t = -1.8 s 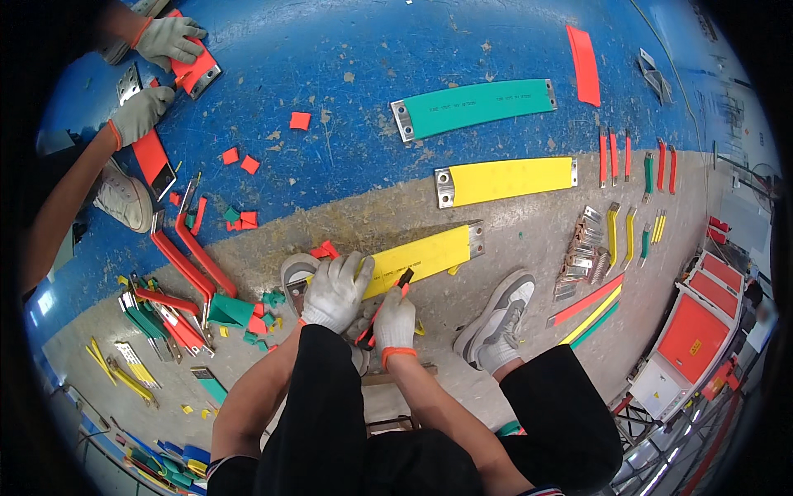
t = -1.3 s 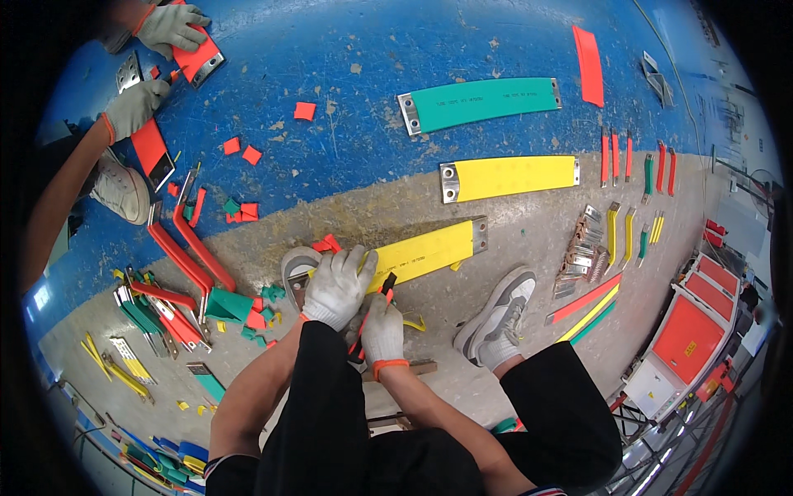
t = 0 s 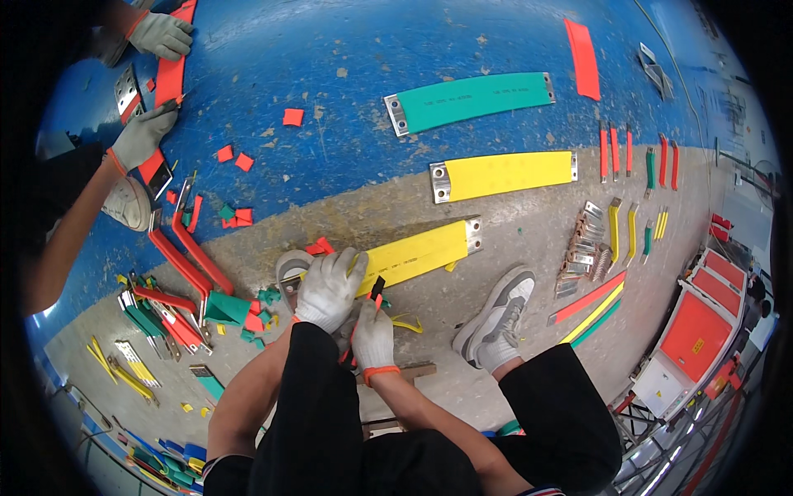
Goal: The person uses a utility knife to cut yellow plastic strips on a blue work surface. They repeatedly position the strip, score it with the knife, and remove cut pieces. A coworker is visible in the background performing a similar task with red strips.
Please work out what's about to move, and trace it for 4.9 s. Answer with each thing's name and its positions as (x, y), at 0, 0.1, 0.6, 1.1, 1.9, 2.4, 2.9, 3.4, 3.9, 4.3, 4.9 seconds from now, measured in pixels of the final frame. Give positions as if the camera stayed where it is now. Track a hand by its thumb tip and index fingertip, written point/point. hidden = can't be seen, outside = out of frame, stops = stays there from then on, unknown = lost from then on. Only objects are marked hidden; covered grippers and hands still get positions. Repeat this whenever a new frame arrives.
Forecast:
orange and black utility knife: (367, 312) (367, 312) (416, 306) (410, 305) (412, 302) (410, 291) (440, 229) (412, 270) (437, 296) (471, 272) (455, 284)
left hand: (353, 289)/(361, 253) (353, 285)/(360, 253) (360, 296)/(362, 254) (360, 296)/(361, 255) (359, 296)/(361, 255) (360, 294)/(359, 253) (362, 295)/(359, 254) (360, 296)/(360, 251) (385, 272)/(406, 249) (382, 275)/(421, 247) (385, 281)/(409, 277)
right hand: (369, 296)/(352, 319) (367, 296)/(355, 317) (418, 287)/(406, 306) (413, 286)/(401, 307) (417, 278)/(399, 297) (418, 258)/(398, 285) (419, 237)/(424, 236) (414, 279)/(414, 255) (428, 297)/(435, 284) (469, 273)/(457, 282) (455, 287)/(450, 285)

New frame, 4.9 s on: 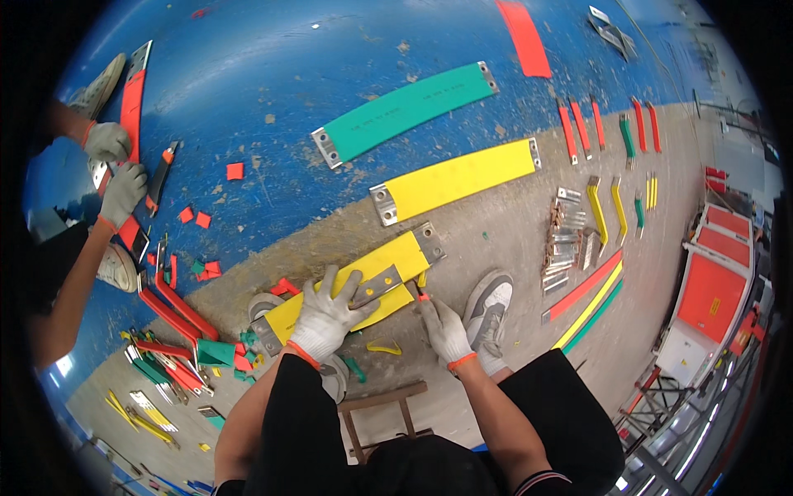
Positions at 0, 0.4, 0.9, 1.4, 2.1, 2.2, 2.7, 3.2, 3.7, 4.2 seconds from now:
wide yellow-sleeved metal busbar: (352, 286) (350, 285) (356, 277) (345, 266) (335, 249) (335, 250) (335, 251) (337, 249) (336, 252) (343, 264)
orange and black utility knife: (426, 301) (412, 302) (411, 287) (400, 265) (386, 243) (388, 244) (388, 251) (394, 266) (402, 284) (333, 319)
left hand: (350, 311)/(374, 302) (341, 312)/(369, 306) (324, 312)/(364, 292) (315, 298)/(332, 257) (308, 268)/(311, 230) (309, 268)/(312, 230) (306, 269)/(310, 231) (307, 268)/(311, 230) (308, 271)/(311, 232) (302, 294)/(325, 242)
right hand: (425, 304)/(423, 303) (412, 306)/(412, 297) (409, 293)/(413, 284) (396, 273)/(409, 276) (380, 245)/(394, 254) (380, 246)/(395, 254) (382, 254)/(394, 259) (388, 272)/(401, 276) (396, 289)/(409, 285) (327, 327)/(339, 327)

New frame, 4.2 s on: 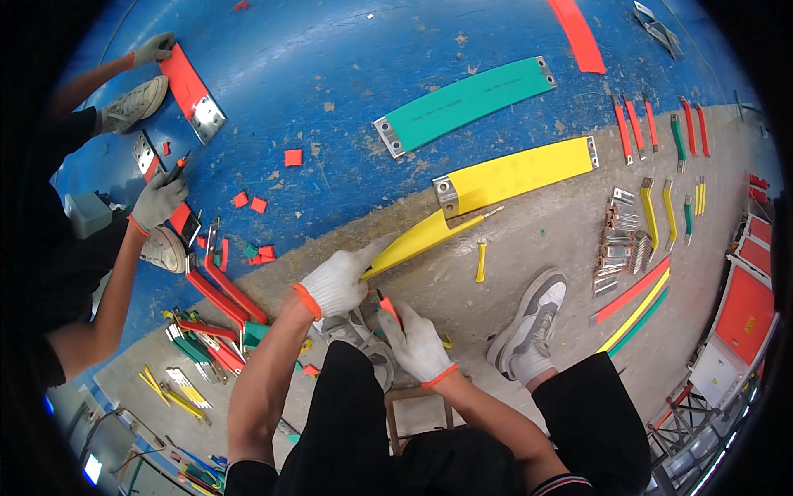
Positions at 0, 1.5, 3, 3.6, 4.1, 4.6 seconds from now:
wide yellow-sleeved metal busbar: (403, 254) (397, 249) (390, 245) (390, 245) (393, 247) (385, 245)
orange and black utility knife: (389, 309) (395, 311) (382, 274) (394, 290) (411, 313) (468, 295)
left hand: (360, 282)/(386, 232) (353, 266)/(378, 221) (348, 258)/(377, 210) (345, 259)/(377, 210) (351, 248)/(375, 207) (367, 244)/(372, 231)
right hand: (383, 316)/(393, 317) (390, 313)/(399, 316) (376, 279)/(387, 282) (387, 295)/(397, 296) (409, 309)/(415, 309) (458, 300)/(473, 300)

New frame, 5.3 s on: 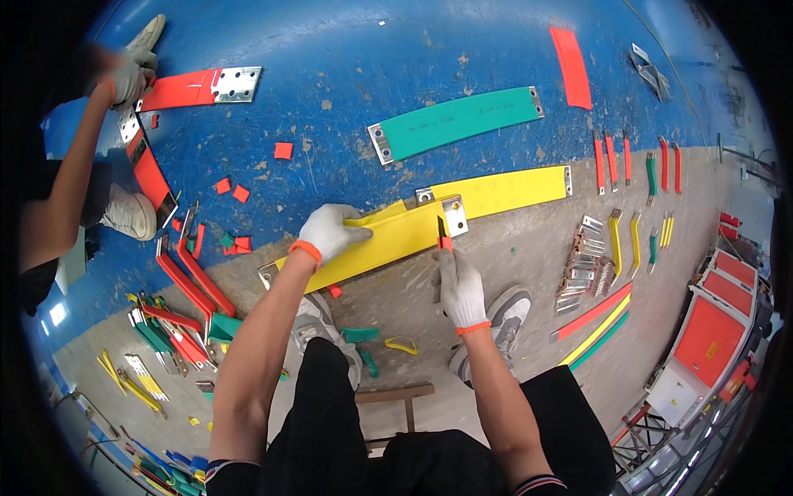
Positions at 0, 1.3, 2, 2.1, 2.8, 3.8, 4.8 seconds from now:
wide yellow-sleeved metal busbar: (367, 247) (372, 255) (382, 257) (380, 258) (382, 270) (366, 257) (364, 258)
orange and black utility knife: (446, 246) (437, 236) (442, 222) (434, 222) (447, 258) (441, 262) (412, 260)
rectangular yellow sleeve offcut: hidden hidden hidden hidden hidden (386, 250) (369, 253)
left hand: (368, 233)/(356, 225) (366, 248)/(361, 241) (373, 255)/(368, 247) (375, 256)/(369, 248) (390, 274)/(387, 255) (344, 258)/(342, 236) (347, 246)/(338, 242)
right hand: (445, 253)/(435, 262) (438, 236)/(449, 270) (431, 238)/(440, 234) (427, 234)/(437, 230) (431, 266)/(441, 267) (422, 267)/(429, 268) (405, 268)/(414, 265)

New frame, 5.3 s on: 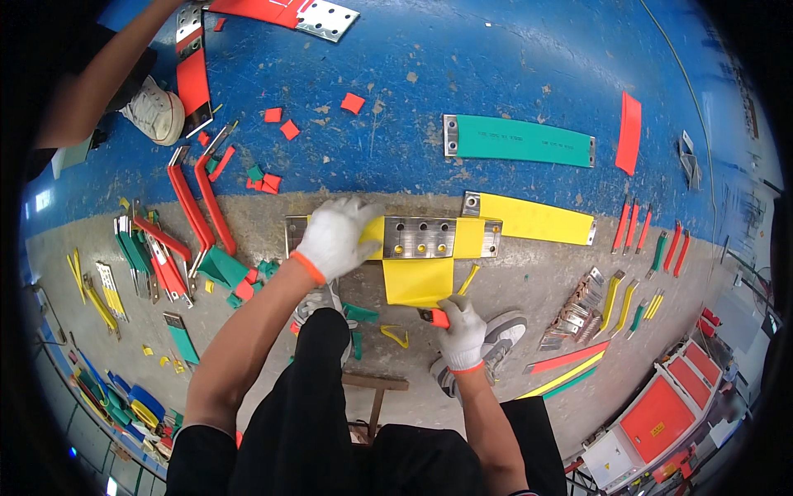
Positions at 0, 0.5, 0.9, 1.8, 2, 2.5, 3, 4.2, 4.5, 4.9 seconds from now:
wide yellow-sleeved metal busbar: (394, 237) (400, 236) (402, 216) (405, 222) (406, 225) (405, 232) (405, 228) (399, 226) stops
orange and black utility knife: (436, 317) (444, 335) (480, 239) (467, 242) (470, 243) (485, 258) (482, 262) (391, 260) (388, 257) (401, 282)
rectangular yellow sleeve offcut: (418, 281) (421, 279) (422, 208) stops
left hand: (374, 245)/(374, 206) (357, 253)/(373, 217) (366, 223)/(363, 213) (361, 229)/(372, 212) (364, 233)/(374, 215) (367, 237)/(375, 221) (369, 235)/(373, 224) (364, 229)/(382, 202) stops
right hand: (443, 320)/(441, 305) (439, 324)/(446, 309) (453, 231)/(457, 232) (470, 247)/(454, 264) (474, 249)/(459, 269) (473, 244)/(487, 280) (479, 267)/(477, 290) (382, 267)/(388, 270) (378, 260)/(383, 269) (395, 282)/(398, 289)

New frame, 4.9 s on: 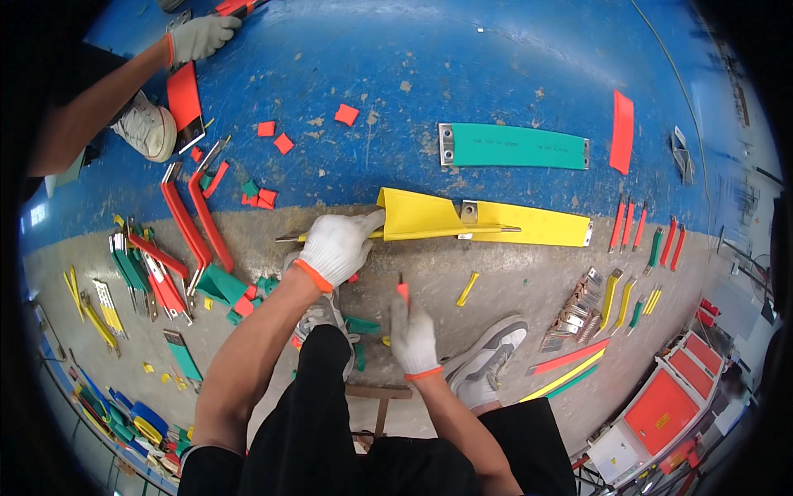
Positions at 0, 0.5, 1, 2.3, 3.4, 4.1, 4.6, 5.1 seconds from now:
wide yellow-sleeved metal busbar: (399, 233) (400, 237) (408, 236) (405, 246) (358, 214) (352, 221) (357, 222) (363, 219)
orange and black utility knife: (403, 293) (469, 228) (409, 275) (494, 286) (453, 301) stops
rectangular yellow sleeve offcut: (419, 215) (414, 229) (349, 272) (398, 371) stops
narrow bent yellow-sleeved bar: (608, 300) (608, 300) (608, 300) (608, 300) (608, 300) (605, 298) (630, 328) (587, 263)
left hand: (365, 239)/(382, 210) (364, 247)/(376, 233) (372, 272)/(389, 252) (380, 267)/(396, 217) (320, 232)/(337, 187) (314, 235)/(326, 193) (330, 233)/(339, 197) (341, 226)/(347, 192)
right hand: (397, 293)/(399, 299) (446, 230)/(455, 239) (385, 286)/(390, 293) (487, 266)/(482, 271) (586, 283)/(593, 291) (595, 274)/(607, 274) (649, 321)/(643, 323) (649, 279)/(637, 276)

